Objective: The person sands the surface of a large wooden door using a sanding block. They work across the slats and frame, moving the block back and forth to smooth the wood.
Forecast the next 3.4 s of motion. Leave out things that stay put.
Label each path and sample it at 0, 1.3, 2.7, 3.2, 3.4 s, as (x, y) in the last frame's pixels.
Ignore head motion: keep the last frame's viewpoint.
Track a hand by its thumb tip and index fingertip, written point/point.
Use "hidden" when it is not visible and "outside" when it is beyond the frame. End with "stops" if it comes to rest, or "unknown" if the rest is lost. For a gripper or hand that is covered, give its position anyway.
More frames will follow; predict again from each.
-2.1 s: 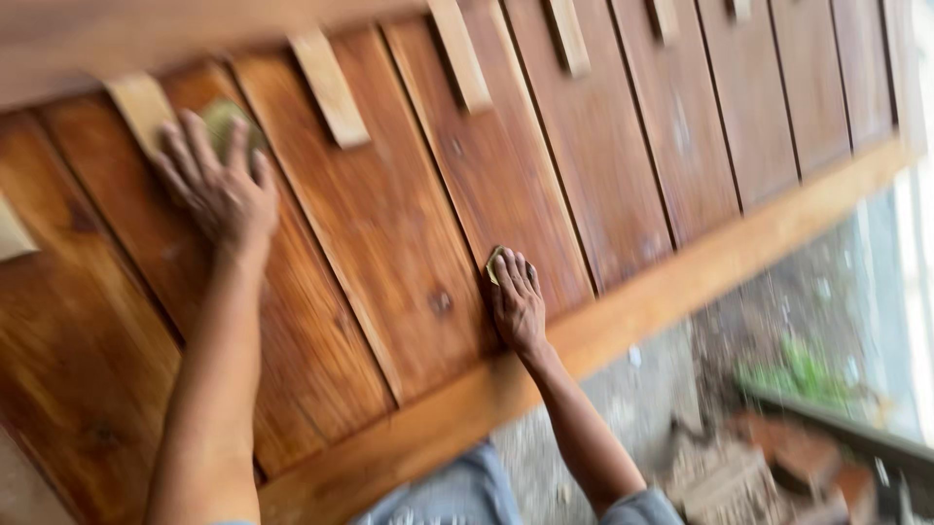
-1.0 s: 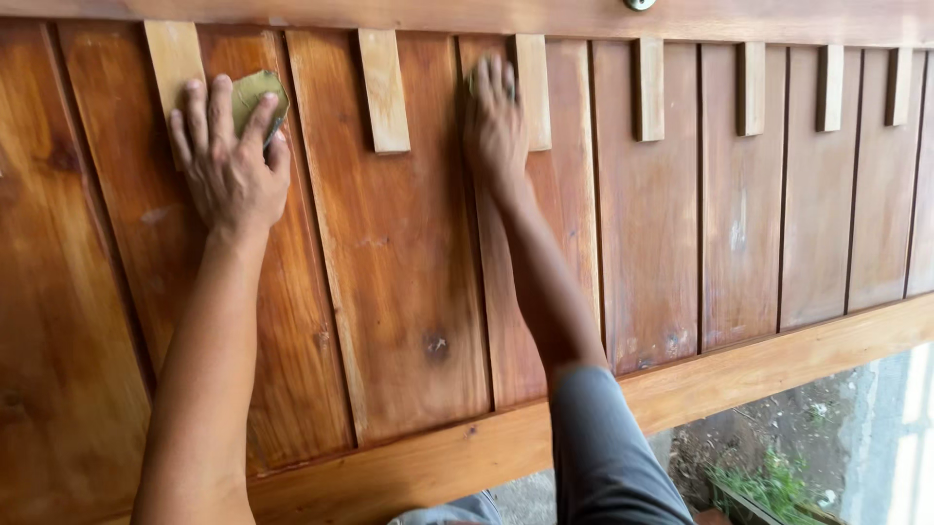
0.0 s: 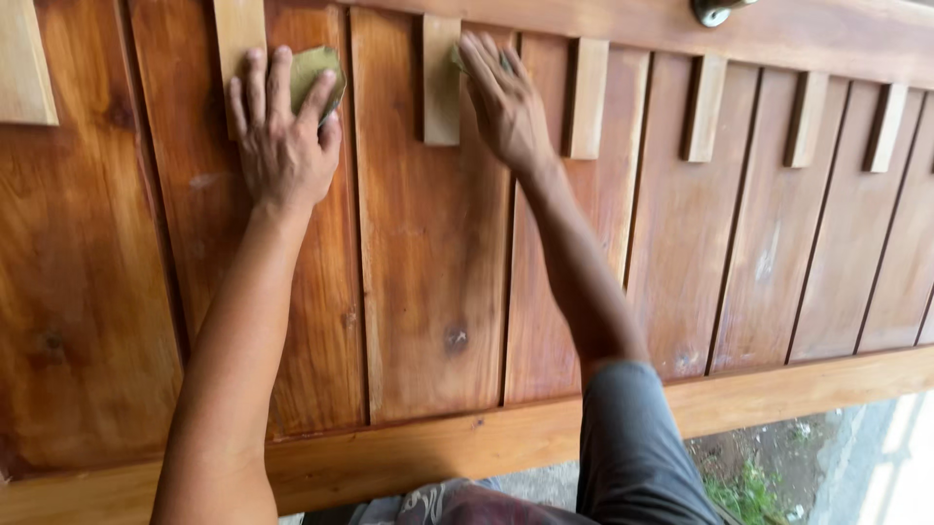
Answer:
small folded sandpaper: (473, 58) (540, 87) (541, 77) stops
left hand: (327, 117)/(328, 81) (359, 126)/(350, 81) (361, 115)/(352, 65) stops
right hand: (467, 84)/(458, 45) (549, 76)/(539, 43) (538, 83)/(538, 42) stops

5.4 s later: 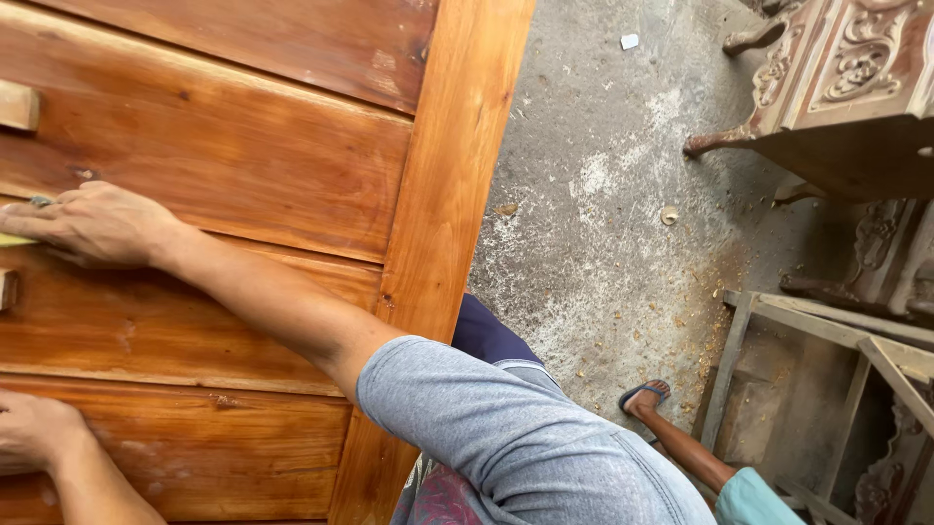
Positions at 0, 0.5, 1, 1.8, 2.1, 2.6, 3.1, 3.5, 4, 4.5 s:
small folded sandpaper: (20, 226) (8, 228) (13, 227) outside outside outside (97, 200) (70, 200) outside (22, 224)
right hand: outside outside (42, 226)/outside outside outside outside outside (13, 205)/outside outside outside

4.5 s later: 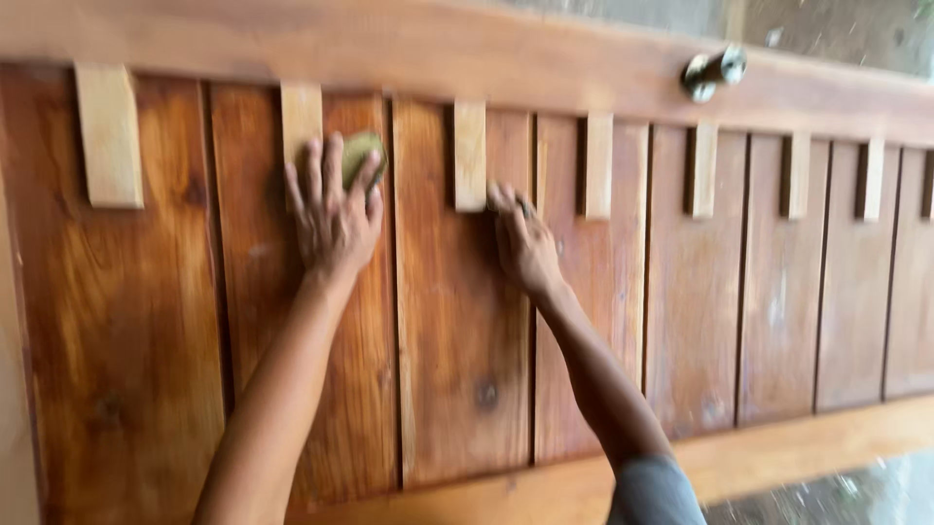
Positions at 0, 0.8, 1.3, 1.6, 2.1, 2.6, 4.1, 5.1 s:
small folded sandpaper: (506, 203) (538, 144) (583, 125) (505, 140) (579, 137) (571, 154) (495, 186) (497, 212)
right hand: (509, 184)/(500, 163) (546, 114)/(550, 117) (568, 93)/(566, 99) (495, 123)/(492, 116) (560, 146)/(556, 126) (559, 161)/(568, 125) (487, 158)/(487, 130) (495, 218)/(497, 176)

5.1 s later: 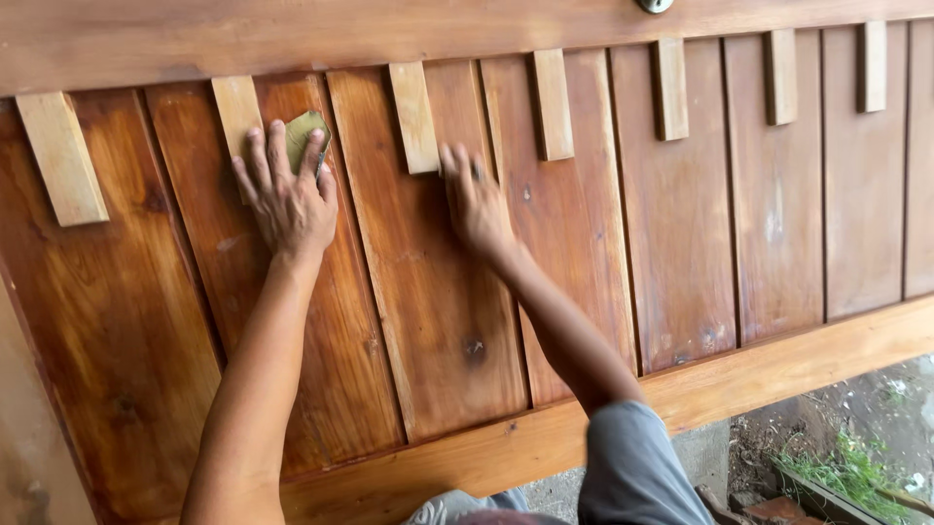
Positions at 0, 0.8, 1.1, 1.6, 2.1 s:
small folded sandpaper: (458, 168) (603, 169) (556, 189) (572, 170) (538, 148)
right hand: (460, 175)/(450, 131) (563, 164)/(574, 146) (552, 181)/(564, 166) (538, 176)/(542, 166) (523, 147)/(528, 114)

